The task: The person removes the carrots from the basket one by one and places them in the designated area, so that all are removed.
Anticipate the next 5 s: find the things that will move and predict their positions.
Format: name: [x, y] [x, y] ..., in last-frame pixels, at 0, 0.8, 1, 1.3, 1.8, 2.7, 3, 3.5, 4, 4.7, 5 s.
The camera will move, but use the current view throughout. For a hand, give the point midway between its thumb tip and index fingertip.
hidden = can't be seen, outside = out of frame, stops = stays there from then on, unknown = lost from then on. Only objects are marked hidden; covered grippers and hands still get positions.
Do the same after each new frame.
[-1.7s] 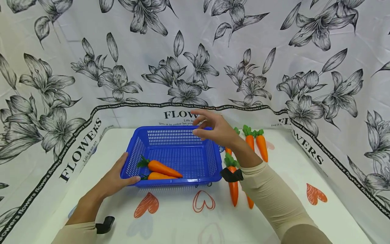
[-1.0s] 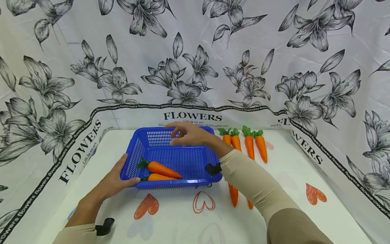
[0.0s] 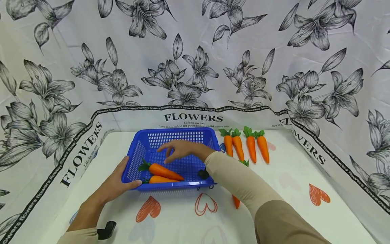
orange toy carrot with green leaves: [163, 172] [163, 173] [163, 173] [166, 175] [168, 175] [166, 161] [165, 155] [166, 147] [173, 140] [182, 138] [188, 137]
right hand: [155, 160] [152, 171] [153, 172] [156, 174] [159, 174] [158, 159] [158, 152] [162, 142] [170, 133] [181, 130] [187, 129]

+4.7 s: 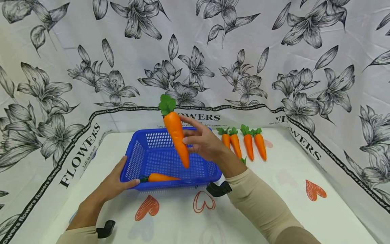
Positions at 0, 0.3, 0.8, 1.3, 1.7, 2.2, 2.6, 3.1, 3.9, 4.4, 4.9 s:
orange toy carrot with green leaves: [177, 136] [182, 135] [193, 136] [208, 138] [221, 139] [237, 142] [245, 144] [257, 146] [269, 152] [268, 158] [266, 165]
right hand: [177, 128] [182, 128] [194, 128] [210, 129] [222, 130] [238, 133] [248, 136] [259, 139] [271, 148] [271, 153] [268, 160]

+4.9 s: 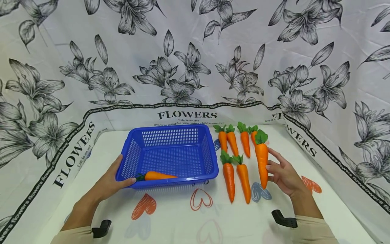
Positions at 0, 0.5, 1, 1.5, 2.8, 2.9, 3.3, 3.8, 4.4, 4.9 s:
orange toy carrot with green leaves: [262, 162] [260, 168] [257, 173] [256, 175] [248, 170] stops
right hand: [265, 158] [261, 164] [257, 168] [254, 170] [259, 166] [260, 165] [262, 157] [261, 145] [236, 132] [205, 129]

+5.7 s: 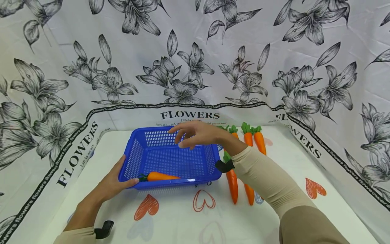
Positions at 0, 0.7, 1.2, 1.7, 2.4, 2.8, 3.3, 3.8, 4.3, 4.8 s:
orange toy carrot with green leaves: [161, 177] [161, 177] [161, 177] [161, 177] [161, 177] [161, 178] [163, 179] [162, 177] [161, 163] [164, 156]
right hand: [170, 140] [159, 149] [157, 155] [155, 164] [154, 176] [155, 178] [157, 180] [156, 176] [155, 162] [158, 153]

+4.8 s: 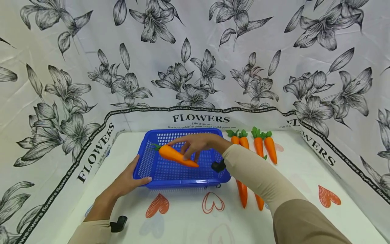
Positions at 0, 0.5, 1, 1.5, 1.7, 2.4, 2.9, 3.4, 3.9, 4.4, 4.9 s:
orange toy carrot with green leaves: [176, 156] [180, 150] [189, 144] [203, 142] [212, 143] [248, 144] [270, 144] [286, 146] [292, 153] [292, 161] [289, 169]
right hand: [170, 153] [177, 146] [188, 139] [204, 137] [213, 138] [251, 140] [275, 141] [292, 144] [297, 152] [295, 159] [291, 167]

